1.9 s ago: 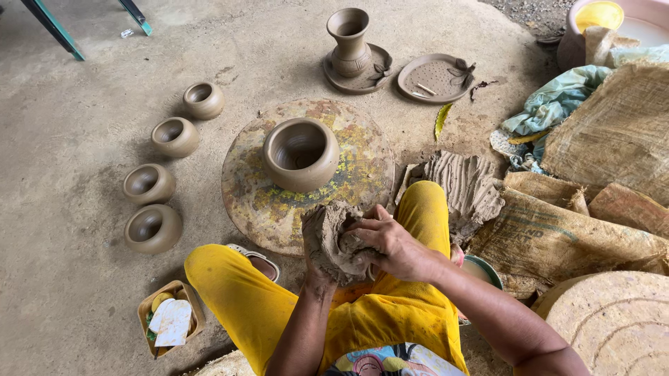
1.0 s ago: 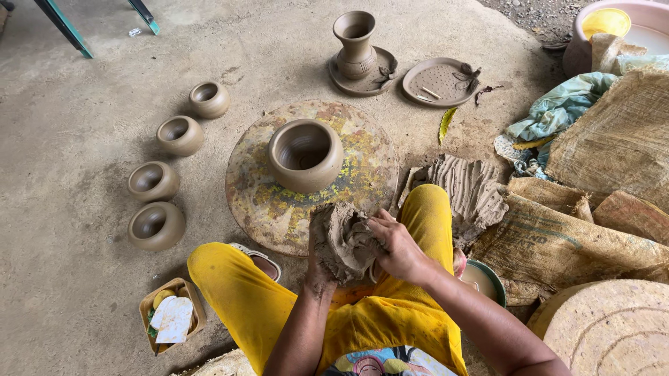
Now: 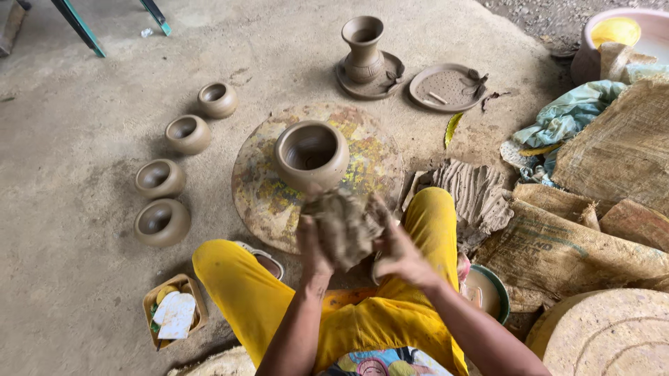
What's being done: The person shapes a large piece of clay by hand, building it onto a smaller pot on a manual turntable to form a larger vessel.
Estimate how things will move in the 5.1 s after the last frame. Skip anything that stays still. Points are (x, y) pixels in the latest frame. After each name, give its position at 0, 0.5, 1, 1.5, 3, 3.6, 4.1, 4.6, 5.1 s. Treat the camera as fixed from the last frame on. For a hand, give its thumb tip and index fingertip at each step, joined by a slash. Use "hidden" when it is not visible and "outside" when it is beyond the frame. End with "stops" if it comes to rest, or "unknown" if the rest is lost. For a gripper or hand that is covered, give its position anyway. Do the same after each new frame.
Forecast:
large lump of wet clay: (345, 228) (358, 244) (357, 249) (321, 207) (389, 236) (363, 225) (364, 238) (367, 232) (360, 220)
left hand: (304, 228)/(293, 186) (351, 247)/(329, 186) (361, 225)/(352, 209) (286, 191)/(319, 176) (360, 249)/(359, 179) (373, 244)/(347, 187) (361, 222)/(352, 201) (371, 233)/(364, 203) (381, 253)/(352, 188)
right hand: (391, 248)/(384, 198) (353, 266)/(363, 221) (361, 243)/(354, 227) (426, 244)/(429, 209) (398, 275)/(398, 202) (364, 250)/(387, 202) (411, 260)/(404, 194) (360, 274)/(377, 215) (357, 253)/(390, 205)

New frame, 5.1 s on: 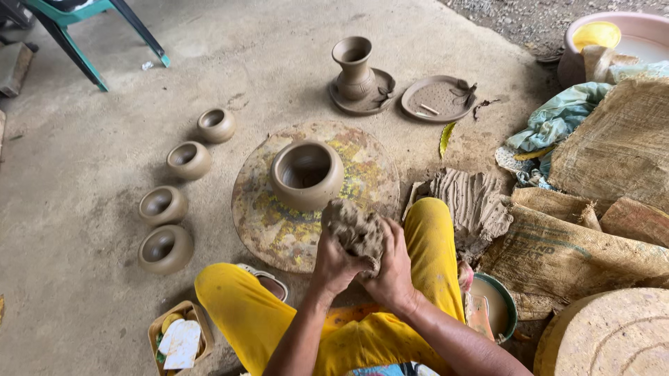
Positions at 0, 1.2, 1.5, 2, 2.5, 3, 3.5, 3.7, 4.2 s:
large lump of wet clay: (354, 233) (350, 234) (360, 221) (344, 216) (360, 193) (357, 218) (355, 200) (346, 193) (349, 174)
left hand: (376, 265)/(344, 202) (356, 233)/(350, 216) (359, 235)/(327, 173) (357, 226)/(345, 199) (374, 234)/(355, 186) (362, 244)/(358, 201) (379, 234)/(354, 184) (362, 220)/(345, 189) (372, 214)/(334, 163)
right hand: (355, 267)/(384, 216) (383, 285)/(377, 224) (367, 290)/(382, 216) (358, 287)/(386, 215) (354, 264)/(377, 209) (378, 293)/(383, 211) (357, 265)/(382, 206) (361, 276)/(385, 206) (351, 230)/(372, 190)

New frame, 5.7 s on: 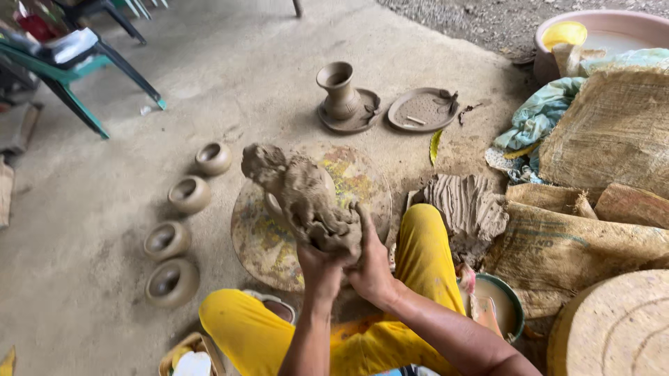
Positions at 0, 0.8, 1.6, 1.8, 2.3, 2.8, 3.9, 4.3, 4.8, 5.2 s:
large lump of wet clay: (308, 201) (359, 214) (359, 225) (355, 210) (359, 211) (360, 186) (375, 178) (368, 182) (371, 179) (380, 173)
left hand: (350, 244)/(319, 207) (364, 248)/(332, 231) (376, 273)/(366, 228) (369, 266)/(338, 204) (378, 265)/(372, 232) (375, 256)/(358, 208) (378, 250)/(324, 194) (376, 267)/(328, 205) (379, 273)/(367, 221) (389, 247)/(353, 210)
right hand: (344, 258)/(366, 203) (358, 198)/(361, 166) (367, 227)/(353, 159) (343, 221)/(353, 162) (376, 184)/(361, 144) (347, 207)/(370, 162) (346, 188)/(375, 155) (357, 183)/(367, 144) (353, 190)/(375, 145) (348, 196)/(378, 144)

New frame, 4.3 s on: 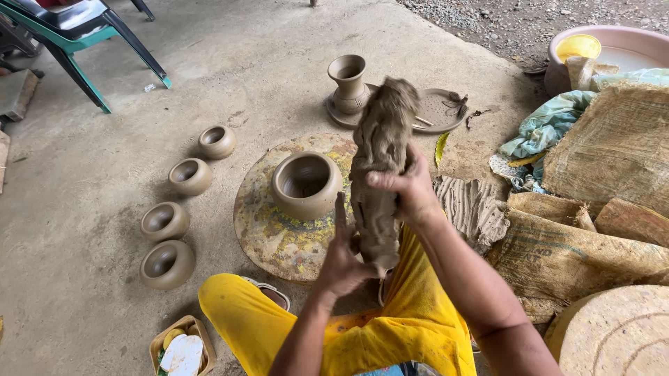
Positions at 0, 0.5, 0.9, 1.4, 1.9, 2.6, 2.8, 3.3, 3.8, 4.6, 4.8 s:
large lump of wet clay: (380, 175) (384, 173) (393, 167) (383, 170) (378, 180) (376, 193) (360, 195) (367, 202) (359, 214) (344, 208) (345, 208)
left hand: (383, 262)/(336, 197) (384, 268)/(375, 215) (396, 243)/(361, 203) (388, 287)/(392, 251) (395, 262)/(356, 200) (380, 270)/(366, 204) (379, 251)/(363, 207) (381, 264)/(357, 199) (368, 270)/(343, 201) (370, 241)/(352, 204) (373, 250)/(328, 195)
right hand: (370, 175)/(383, 137) (366, 182)/(390, 138) (362, 187)/(395, 137) (386, 177)/(376, 134) (356, 196)/(375, 153) (365, 213)/(385, 164) (359, 236)/(369, 160) (349, 228)/(366, 165) (339, 220)/(351, 149) (334, 238)/(345, 143) (322, 218)/(328, 175)

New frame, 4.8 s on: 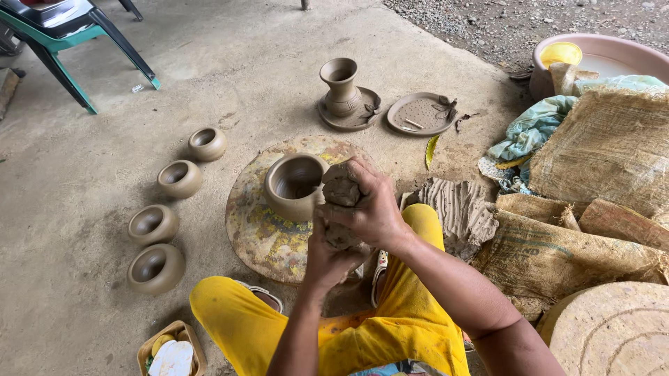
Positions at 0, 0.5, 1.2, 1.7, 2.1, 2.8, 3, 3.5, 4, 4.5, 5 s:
large lump of wet clay: (343, 206) (345, 219) (352, 209) (359, 198) (367, 190) (376, 180) (374, 180) (364, 164) (365, 176) (363, 201) (364, 200)
left hand: (370, 246)/(327, 193) (351, 256)/(323, 191) (364, 263)/(348, 186) (371, 278)/(362, 207) (377, 277)/(360, 211) (378, 280)/(366, 224) (384, 281)/(371, 233) (367, 218)/(349, 184) (358, 233)/(343, 196) (347, 243)/(360, 209) (341, 245)/(358, 213)
right hand: (320, 215)/(327, 172) (320, 225)/(323, 188) (344, 201)/(329, 177) (352, 164)/(338, 139) (360, 137)/(350, 112) (374, 113)/(373, 96) (370, 112)/(369, 96) (377, 132)/(363, 98) (346, 192)/(388, 132) (390, 190)/(366, 118) (376, 219)/(365, 143)

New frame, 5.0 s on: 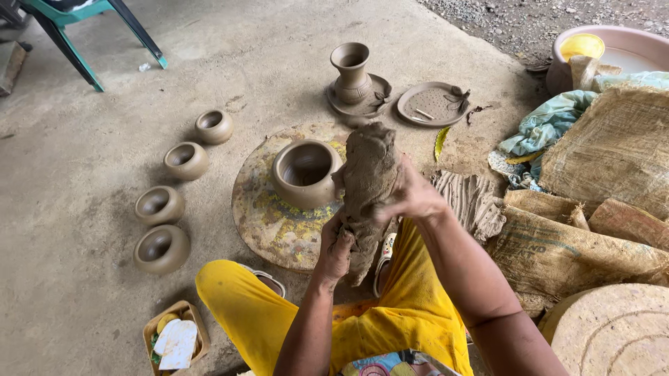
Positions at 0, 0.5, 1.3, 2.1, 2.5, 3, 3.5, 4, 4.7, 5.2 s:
large lump of wet clay: (369, 193) (355, 188) (369, 198) (375, 175) (391, 154) (419, 136) (404, 145) (399, 144) (396, 135) (398, 144)
left hand: (345, 238)/(362, 207) (349, 234)/(339, 202) (347, 224)/(362, 158) (372, 255)/(363, 186) (337, 225)/(367, 211) (319, 213)/(311, 182) (318, 220)/(316, 188) (305, 204)/(302, 202) (311, 207)/(303, 169) (319, 229)/(323, 179)
right hand: (382, 213)/(372, 136) (352, 201)/(375, 88) (373, 181)/(349, 133) (376, 153)/(364, 109) (384, 102)/(387, 70) (451, 72)/(461, 65) (432, 93)/(443, 84) (434, 97)/(445, 88) (429, 94)/(439, 87) (422, 88)/(430, 78)

